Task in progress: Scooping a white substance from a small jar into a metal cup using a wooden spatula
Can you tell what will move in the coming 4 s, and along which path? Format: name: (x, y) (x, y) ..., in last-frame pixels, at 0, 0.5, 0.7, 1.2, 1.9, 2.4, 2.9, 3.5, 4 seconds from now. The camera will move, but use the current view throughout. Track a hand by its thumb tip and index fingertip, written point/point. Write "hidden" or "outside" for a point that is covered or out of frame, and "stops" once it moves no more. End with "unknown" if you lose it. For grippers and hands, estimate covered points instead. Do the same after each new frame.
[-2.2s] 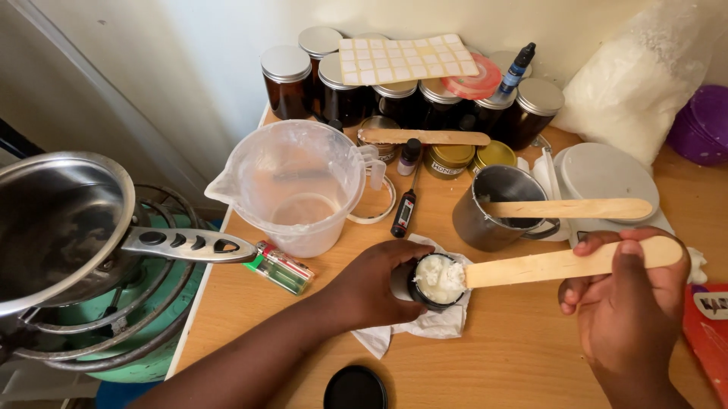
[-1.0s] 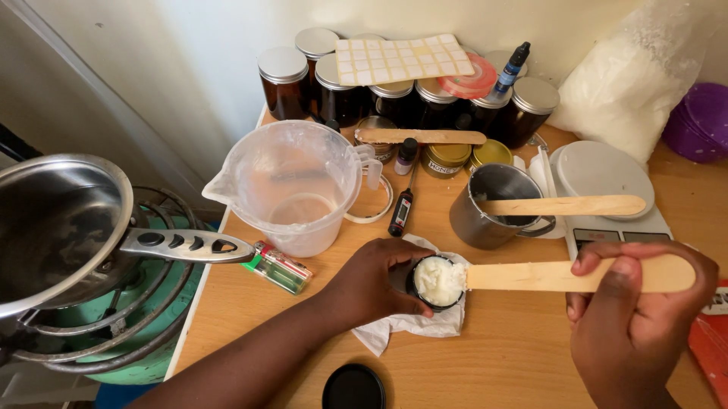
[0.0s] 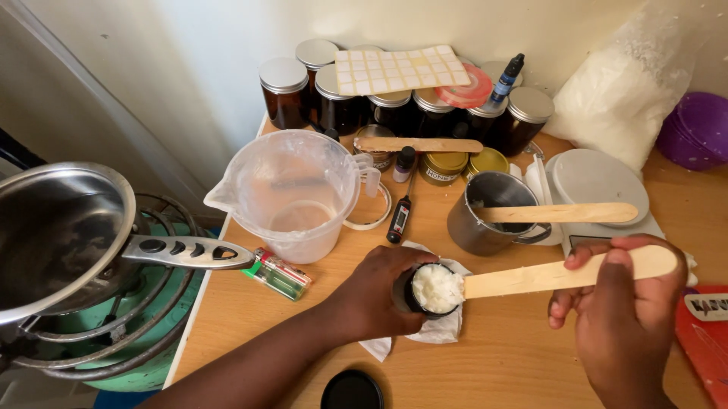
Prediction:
wooden spatula: (566, 274) (566, 283) (558, 278) (537, 267) (544, 263) (611, 261) (604, 267) (585, 282) (547, 275)
right hand: (616, 256)/(624, 247) (609, 268)/(624, 261) (603, 263)/(614, 256) (579, 250)/(584, 247) (598, 246)/(599, 240) (647, 291)/(644, 281) (646, 299)/(666, 297) (653, 278)/(654, 266) (606, 281)/(612, 269)

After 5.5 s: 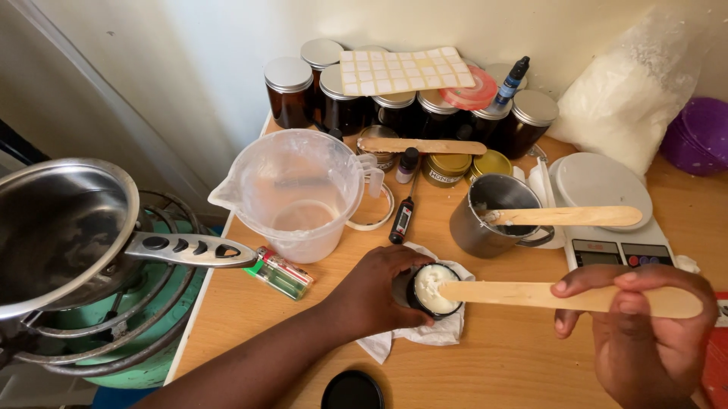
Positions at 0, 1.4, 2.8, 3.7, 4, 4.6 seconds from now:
wooden spatula: (569, 295) (542, 276) (562, 274) (536, 310) (562, 319) (546, 262)
right hand: (631, 304)/(636, 285) (590, 258)/(596, 252) (585, 308)/(593, 303) (587, 333)/(571, 322) (624, 338)/(594, 330) (598, 245)/(589, 243)

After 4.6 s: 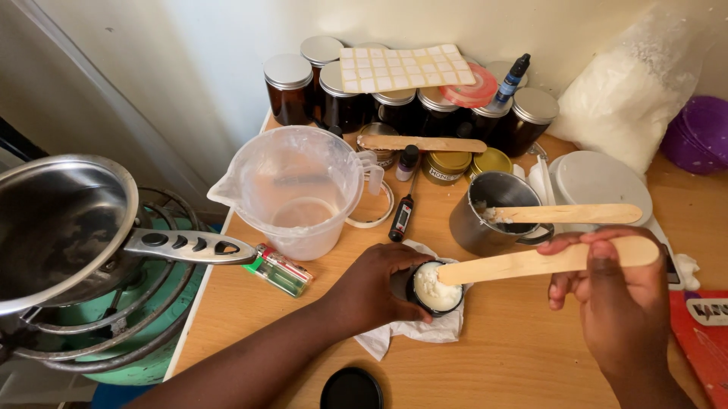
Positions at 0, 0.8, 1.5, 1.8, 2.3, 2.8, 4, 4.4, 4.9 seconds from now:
wooden spatula: (546, 261) (595, 255) (594, 274) (583, 279) (544, 316) (537, 331) (545, 273) (525, 272) (555, 268)
right hand: (598, 245)/(589, 243) (697, 275)/(657, 257) (641, 309)/(663, 299) (658, 269)/(653, 260) (584, 342)/(575, 330) (557, 349)/(547, 343) (597, 245)/(596, 251) (571, 248)/(570, 248) (611, 244)/(604, 247)

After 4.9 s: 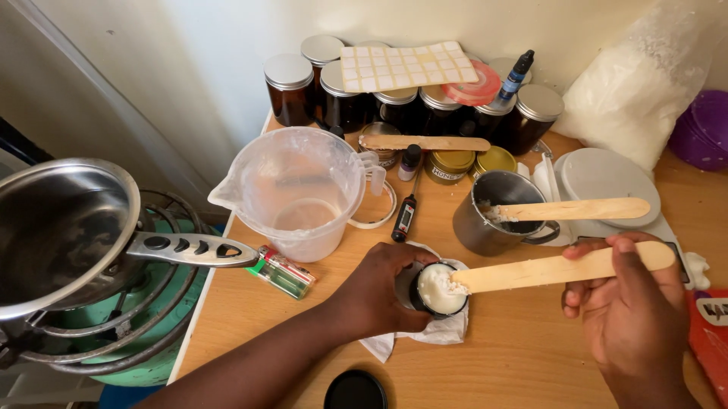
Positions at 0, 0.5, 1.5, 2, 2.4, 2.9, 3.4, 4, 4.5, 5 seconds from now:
wooden spatula: (562, 268) (571, 279) (580, 291) (561, 278) (541, 270) (546, 268) (581, 292) (549, 271) (539, 262) (602, 271)
left hand: (429, 322)/(437, 266) (437, 324)/(420, 262) (435, 319)/(431, 232) (434, 316)/(431, 240) stops
right hand: (620, 243)/(613, 246) (631, 257)/(629, 253) (634, 277)/(639, 270) (613, 255)/(618, 256) (588, 251)/(591, 250) (598, 247)/(593, 246) (630, 274)/(639, 272) (591, 248)/(596, 248) (587, 242)/(583, 244) (627, 310)/(625, 287)

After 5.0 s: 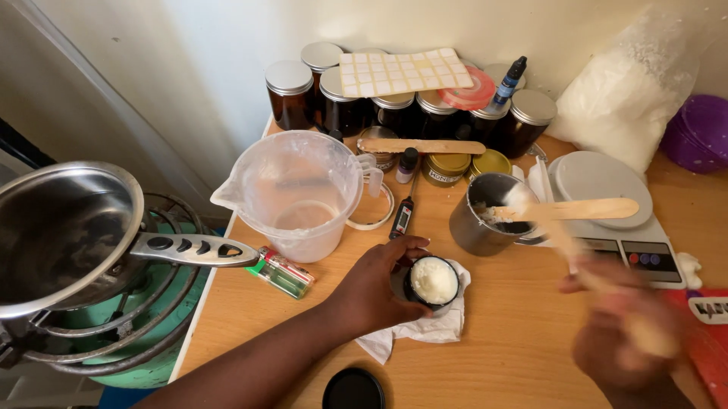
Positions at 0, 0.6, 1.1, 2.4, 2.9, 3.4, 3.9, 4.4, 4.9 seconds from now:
wooden spatula: (589, 270) (594, 273) (561, 286) (592, 247) (561, 267) (580, 280) (563, 296) (575, 289) (572, 286)
left hand: (429, 318)/(427, 243) (423, 318)/(427, 239) (428, 315)/(426, 226) (416, 314)/(431, 235) stops
right hand: (613, 309)/(612, 286) (669, 294)/(675, 278) (607, 278)/(608, 272) (688, 259)/(656, 246) (591, 300)/(597, 289) (667, 289)/(659, 272) (604, 290)/(601, 289) (627, 278)/(625, 271) (623, 271)/(616, 265)

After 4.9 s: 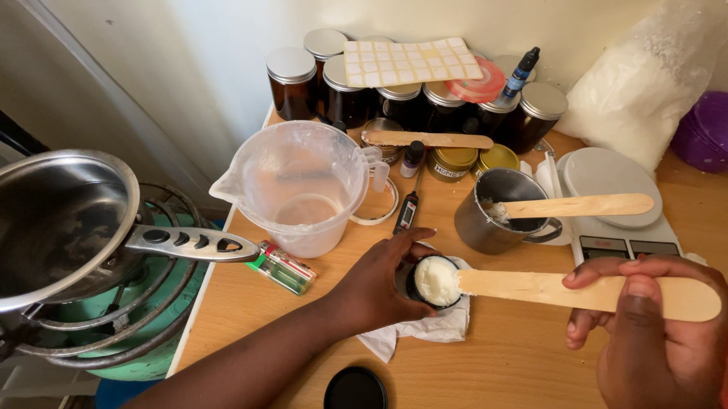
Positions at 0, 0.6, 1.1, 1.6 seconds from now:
wooden spatula: (587, 291) (579, 283) (559, 279) (553, 271)
right hand: (643, 277)/(635, 270) (629, 263)/(629, 263) (606, 263)/(602, 264) (594, 257)/(595, 253)

